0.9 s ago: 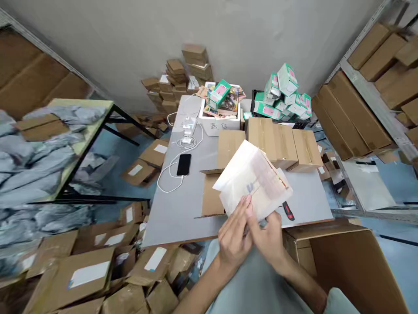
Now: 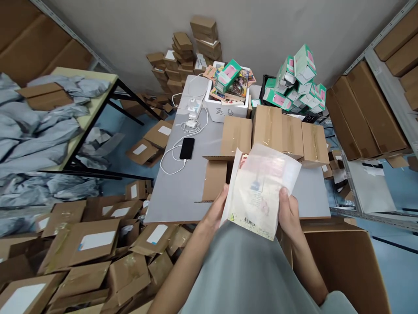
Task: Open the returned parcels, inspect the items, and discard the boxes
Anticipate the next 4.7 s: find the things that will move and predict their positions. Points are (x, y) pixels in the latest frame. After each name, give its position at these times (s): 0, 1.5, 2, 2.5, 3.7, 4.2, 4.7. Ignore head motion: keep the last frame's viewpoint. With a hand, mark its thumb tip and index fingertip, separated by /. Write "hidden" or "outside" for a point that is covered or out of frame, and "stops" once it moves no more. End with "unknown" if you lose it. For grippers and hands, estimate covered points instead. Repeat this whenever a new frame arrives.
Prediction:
paperback book with illustrated cover: (255, 194) (237, 193) (258, 193) (250, 196) (230, 214) (216, 223) (243, 220)
left hand: (228, 183)/(246, 182) (208, 206)/(222, 182) (231, 202)/(240, 190) (243, 194)/(232, 178) (232, 240)/(215, 192) (216, 250)/(204, 197) (246, 249)/(228, 202)
right hand: (282, 188)/(272, 206) (248, 185)/(246, 178) unknown

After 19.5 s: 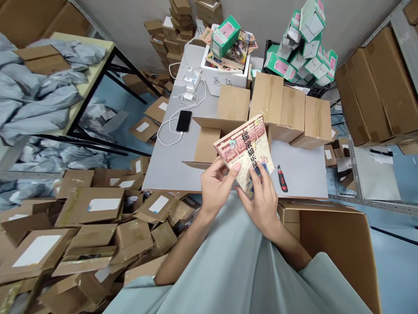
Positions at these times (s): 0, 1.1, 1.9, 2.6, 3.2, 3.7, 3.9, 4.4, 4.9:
paperback book with illustrated cover: (246, 157) (246, 150) (245, 146) (251, 136) (249, 171) (235, 129) (237, 135) (245, 153) (225, 142)
left hand: (241, 163)/(238, 159) (238, 161)/(238, 157) (237, 157)/(238, 157) (245, 164)/(241, 139) (229, 165)/(231, 156) (220, 148)/(220, 147) (224, 155)/(227, 143) (213, 152)/(220, 141) (194, 132)/(203, 132)
right hand: (238, 188)/(249, 165) (260, 169)/(267, 152) (267, 151)/(248, 146) (262, 149)/(252, 148) (260, 172)/(251, 159) (268, 147)/(268, 133) (235, 168)/(244, 139) (260, 148)/(251, 146) (222, 147)/(223, 137)

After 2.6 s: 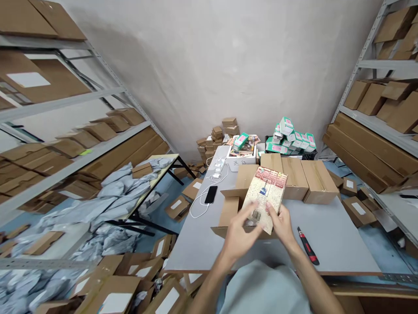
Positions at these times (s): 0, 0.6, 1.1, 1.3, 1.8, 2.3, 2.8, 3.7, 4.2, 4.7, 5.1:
paperback book with illustrated cover: (265, 197) (268, 231) (252, 194) (254, 198) (263, 214) (246, 207) (250, 155) (257, 148) stops
translucent plastic sleeve: hidden hidden hidden hidden hidden hidden (257, 223) (257, 223) (257, 223) (255, 228) (199, 287)
open cardboard box: (236, 215) (236, 215) (236, 215) (236, 215) (236, 215) (236, 215) (236, 215) (236, 215) (236, 215) (245, 219) outside
left hand: (259, 219)/(255, 200) (248, 219)/(249, 214) (242, 208)/(242, 209) (244, 213)/(245, 204) (237, 213)/(241, 204) (226, 201)/(230, 200) (238, 155)/(238, 155) (222, 175)/(223, 181) (222, 213)/(230, 224) (215, 232)/(224, 238) outside
right hand: (267, 204)/(263, 205) (269, 221)/(262, 213) (272, 203)/(272, 193) (252, 221)/(256, 200) (268, 205)/(263, 205) (243, 209)/(244, 202) (246, 157)/(249, 155) (269, 173)/(270, 176) (289, 218)/(288, 222) (285, 227)/(282, 228) (243, 275)/(242, 261)

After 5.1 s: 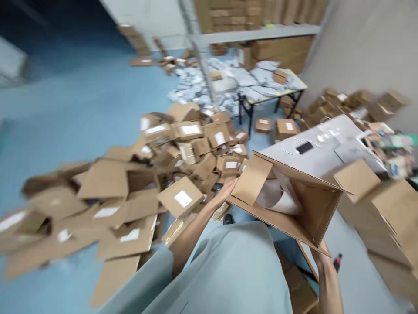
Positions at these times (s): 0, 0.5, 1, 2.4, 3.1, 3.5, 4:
translucent plastic sleeve: (280, 194) (132, 195) outside hidden hidden hidden hidden
open cardboard box: (284, 197) (114, 197) outside hidden hidden hidden hidden
small taped cardboard box: outside outside outside outside outside (399, 277) (398, 276)
left hand: (239, 180)/(243, 182) (25, 259)/(69, 241) (64, 258)/(74, 259) (358, 235)/(345, 229) (391, 276)/(380, 259) (361, 250)/(353, 238) (378, 274)/(371, 262)
right hand: (306, 225)/(302, 214) (159, 178)/(163, 175) (119, 214)/(130, 211) (407, 277)/(397, 273) (417, 296)/(409, 298) (406, 313)/(389, 304) outside

